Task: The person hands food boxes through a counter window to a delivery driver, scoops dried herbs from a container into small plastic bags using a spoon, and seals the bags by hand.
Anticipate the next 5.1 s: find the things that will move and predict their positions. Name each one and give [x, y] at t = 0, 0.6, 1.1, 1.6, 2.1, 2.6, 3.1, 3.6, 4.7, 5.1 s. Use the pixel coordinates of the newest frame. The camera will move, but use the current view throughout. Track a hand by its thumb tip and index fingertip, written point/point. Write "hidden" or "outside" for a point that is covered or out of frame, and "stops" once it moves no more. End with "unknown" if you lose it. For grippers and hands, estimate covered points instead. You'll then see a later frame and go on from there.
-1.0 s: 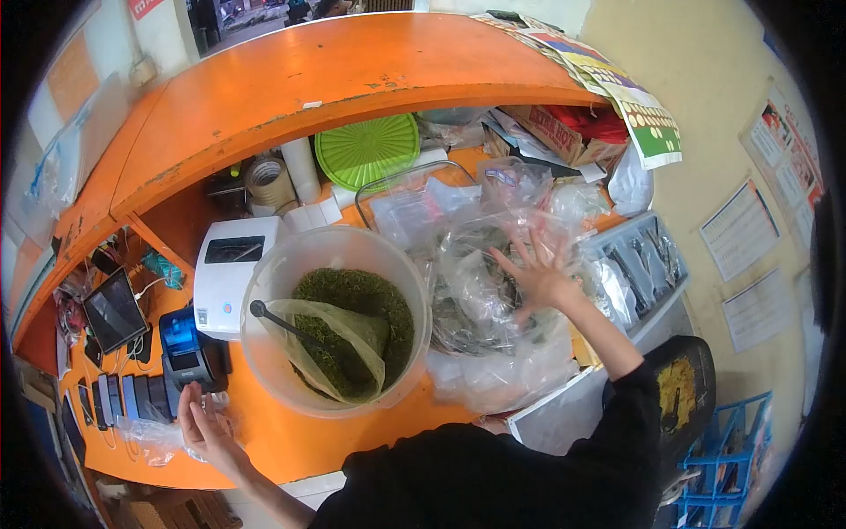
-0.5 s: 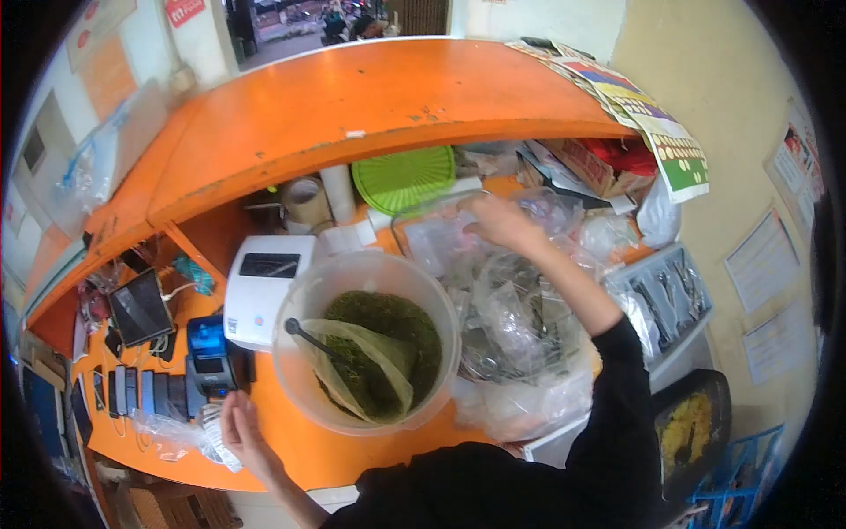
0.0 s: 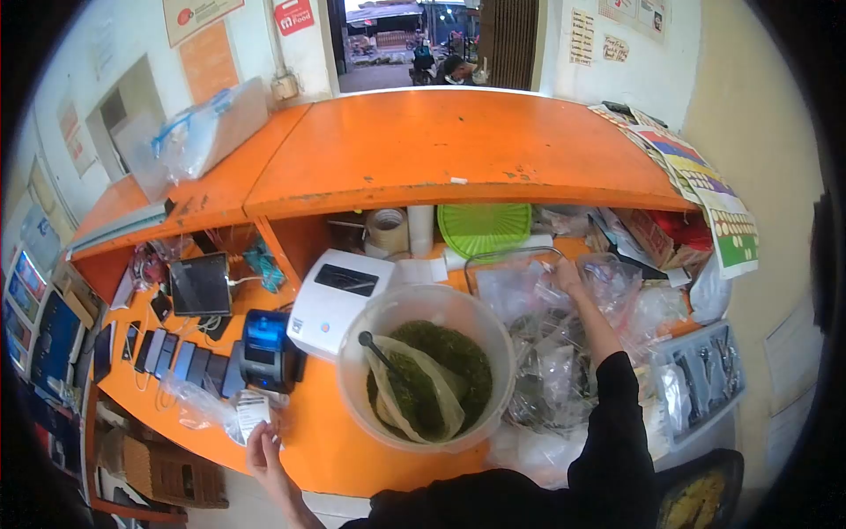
small clear plastic bag: hidden [454, 395] [424, 393] [395, 402] [372, 413] [366, 417] [276, 418] stops
black long-handled spoon: [387, 362] [387, 362] [387, 362] [387, 362] [387, 362] [387, 362] [385, 359] [438, 395] [451, 393] [434, 405]
left hand: [264, 435]/[264, 425] [450, 422]/[448, 402] [420, 423]/[412, 424] [384, 416]/[380, 424] [356, 418]/[315, 364] [384, 438]/[368, 388] [308, 445]/[257, 384] [274, 433]/[228, 394] unknown
right hand: [546, 275]/[552, 272] [477, 365]/[462, 360] [420, 433]/[417, 413] [421, 413]/[403, 405] [404, 431]/[388, 414] [376, 425]/[373, 413] [404, 381]/[410, 368] [449, 407]/[450, 393] [477, 404]/[468, 398] [447, 410]/[443, 404]

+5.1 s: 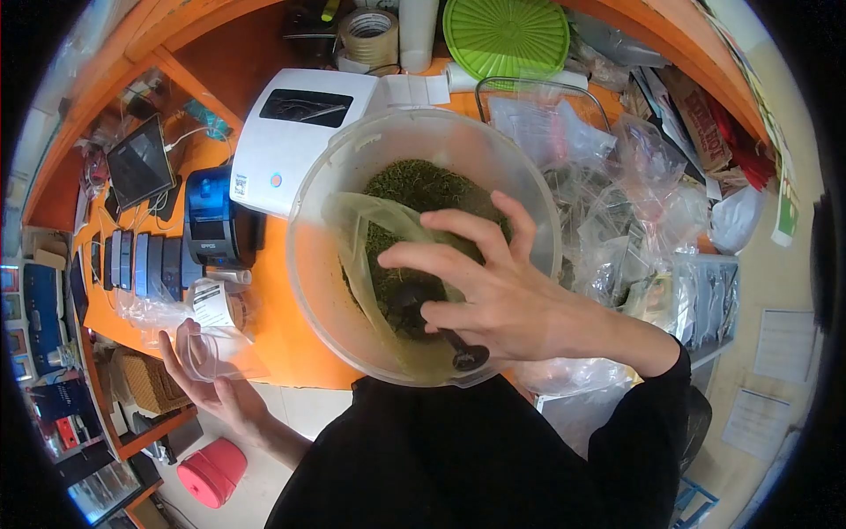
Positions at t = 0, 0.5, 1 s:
black long-handled spoon: [443, 331] [459, 326] [467, 323]
right hand: [461, 331]/[456, 324] [495, 341]/[484, 333] [495, 337]/[477, 331]

